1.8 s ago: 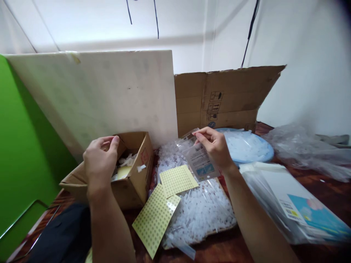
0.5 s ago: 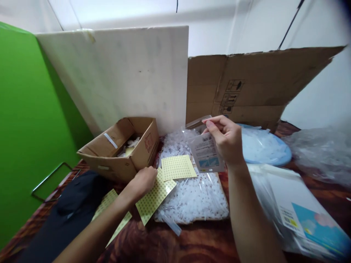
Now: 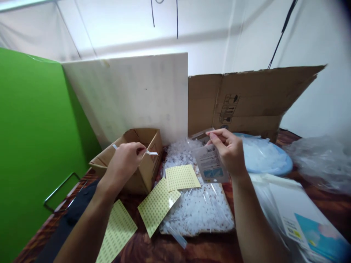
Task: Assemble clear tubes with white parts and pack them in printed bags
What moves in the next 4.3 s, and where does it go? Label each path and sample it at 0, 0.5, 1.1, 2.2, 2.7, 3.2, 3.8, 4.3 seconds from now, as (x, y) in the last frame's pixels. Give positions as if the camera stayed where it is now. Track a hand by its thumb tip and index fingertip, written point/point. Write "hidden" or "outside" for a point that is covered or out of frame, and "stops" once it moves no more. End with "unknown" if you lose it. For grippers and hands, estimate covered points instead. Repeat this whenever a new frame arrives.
printed bag with barcode card: (210, 159) (199, 157) (184, 152) (183, 133) (187, 130) (185, 126) (193, 133) (194, 132)
left hand: (144, 151)/(147, 152) (131, 138)/(133, 132) (181, 137)/(188, 139) (175, 134)/(175, 138) (179, 136)/(179, 141) (178, 138)/(176, 140) (182, 140)/(182, 142) (183, 138)/(183, 141)
right hand: (210, 135)/(207, 136) (199, 134)/(198, 137) (189, 136)/(191, 135) (191, 136)/(190, 139) (196, 135)/(195, 139) (197, 136)/(195, 139) (198, 135)/(199, 130) (198, 135)/(200, 130)

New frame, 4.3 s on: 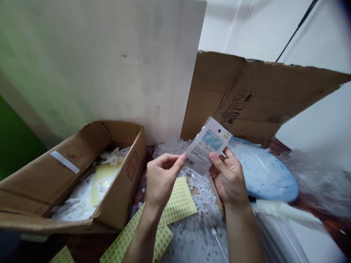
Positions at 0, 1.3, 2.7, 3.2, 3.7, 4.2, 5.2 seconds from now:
printed bag with barcode card: (207, 146) (209, 150) (198, 132) (188, 137) (186, 141) (203, 164) (214, 154)
left hand: (189, 156)/(187, 159) (193, 163)/(189, 162) (189, 157)/(184, 157) (190, 158)/(185, 150) (179, 157)/(178, 161) (191, 167)/(189, 173) (193, 178)/(231, 170)
right hand: (213, 153)/(213, 141) (219, 151)/(213, 143) (213, 155)/(217, 159) (207, 161)/(212, 164) (217, 163)/(216, 165) (226, 167)/(218, 182) (229, 153)/(217, 161)

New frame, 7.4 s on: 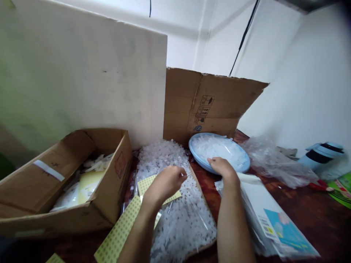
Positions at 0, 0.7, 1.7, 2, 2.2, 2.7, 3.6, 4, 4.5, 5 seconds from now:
small white plastic part: hidden hidden (164, 144) (168, 147) (171, 148) (174, 147) hidden hidden hidden hidden
left hand: (185, 176)/(187, 181) (180, 189)/(184, 192) (163, 142)/(162, 142) (168, 144)/(168, 146) (172, 146)/(172, 148) (175, 148)/(176, 148) (162, 145)/(162, 143) (164, 147)/(165, 146) (168, 148)/(167, 150) (163, 146)/(161, 149)
right hand: (209, 159)/(209, 164) (209, 161)/(208, 162) (175, 145)/(175, 145) (172, 147)/(175, 150) (175, 146)/(182, 153) (176, 146)/(183, 152) (176, 177)/(174, 175) (176, 173)/(176, 171) (165, 153)/(167, 152) (162, 157)/(159, 153)

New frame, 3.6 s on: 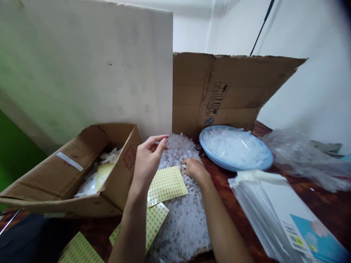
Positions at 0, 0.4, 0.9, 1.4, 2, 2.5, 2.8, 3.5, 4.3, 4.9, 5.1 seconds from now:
clear tube: hidden hidden (180, 144) (175, 147) (175, 144) (174, 142) (169, 142) (168, 144) (176, 145) (193, 144) (190, 147)
left hand: (169, 140)/(169, 137) (171, 141)/(172, 140) (175, 143)/(174, 144) (169, 140)/(168, 143) (169, 139)/(168, 138) (162, 136)/(162, 134) (161, 136)/(161, 135) (153, 137)/(147, 130) (163, 138)/(162, 135) (171, 180)/(171, 169) (172, 175)/(172, 166)
right hand: (185, 172)/(184, 170) (186, 167)/(186, 166) (172, 147)/(175, 147) (169, 152)/(166, 147) (172, 146)/(179, 143) (171, 147)/(175, 140) (176, 137)/(175, 142) (169, 145)/(170, 145) (171, 142)/(171, 146) (185, 142)/(187, 145) (181, 147)/(184, 150)

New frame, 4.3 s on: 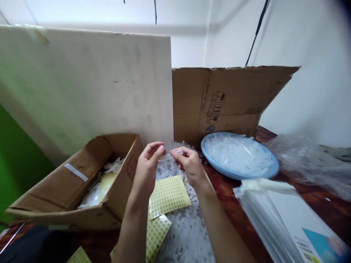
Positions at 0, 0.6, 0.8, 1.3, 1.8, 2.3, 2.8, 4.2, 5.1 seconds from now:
yellow sticker sheet: (169, 196) (171, 195) (169, 193) (173, 180) (177, 173) (175, 172) (172, 172) (170, 177) (169, 166)
clear tube: (177, 153) (193, 151) (191, 155) (197, 155) (199, 155) (198, 156) (196, 156) (197, 155) (186, 160)
left hand: (163, 147)/(163, 144) (174, 190)/(174, 177) (175, 184)/(174, 175) (180, 160)/(178, 155) (178, 154)/(179, 153) (176, 155)/(178, 155) (174, 154)/(176, 156) (171, 155)/(173, 156) (181, 158)/(183, 162)
right hand: (171, 151)/(171, 155) (186, 150)/(188, 153) (182, 155)/(186, 158) (181, 158)/(177, 157) (181, 157)/(176, 157) (180, 158)/(176, 155) (179, 159)/(175, 155) (179, 158)/(176, 157) (174, 156)/(179, 166)

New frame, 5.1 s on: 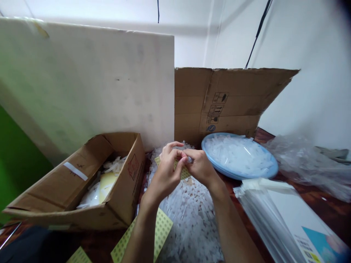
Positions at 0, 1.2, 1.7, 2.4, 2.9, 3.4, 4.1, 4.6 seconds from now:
yellow sticker sheet: (173, 166) (173, 177) (163, 190) stops
clear tube: (189, 160) (193, 154) (229, 144) (294, 143) (204, 142) (175, 164) (168, 156) (176, 158)
printed bag with white and blue card: (302, 226) (302, 226) (302, 226) (205, 158) (179, 162) (173, 161) (167, 152) (174, 153)
left hand: (185, 158)/(187, 162) (174, 153)/(177, 147) (196, 169)/(195, 176) (210, 161)/(206, 169) (172, 157)/(170, 165) (163, 154)/(163, 164) (158, 150)/(157, 159) (164, 153)/(161, 165)
right hand: (178, 156)/(182, 165) (184, 155)/(177, 153) (223, 149)/(218, 137) (283, 143)/(283, 131) (212, 139)/(212, 131) (193, 164)/(180, 157) unknown

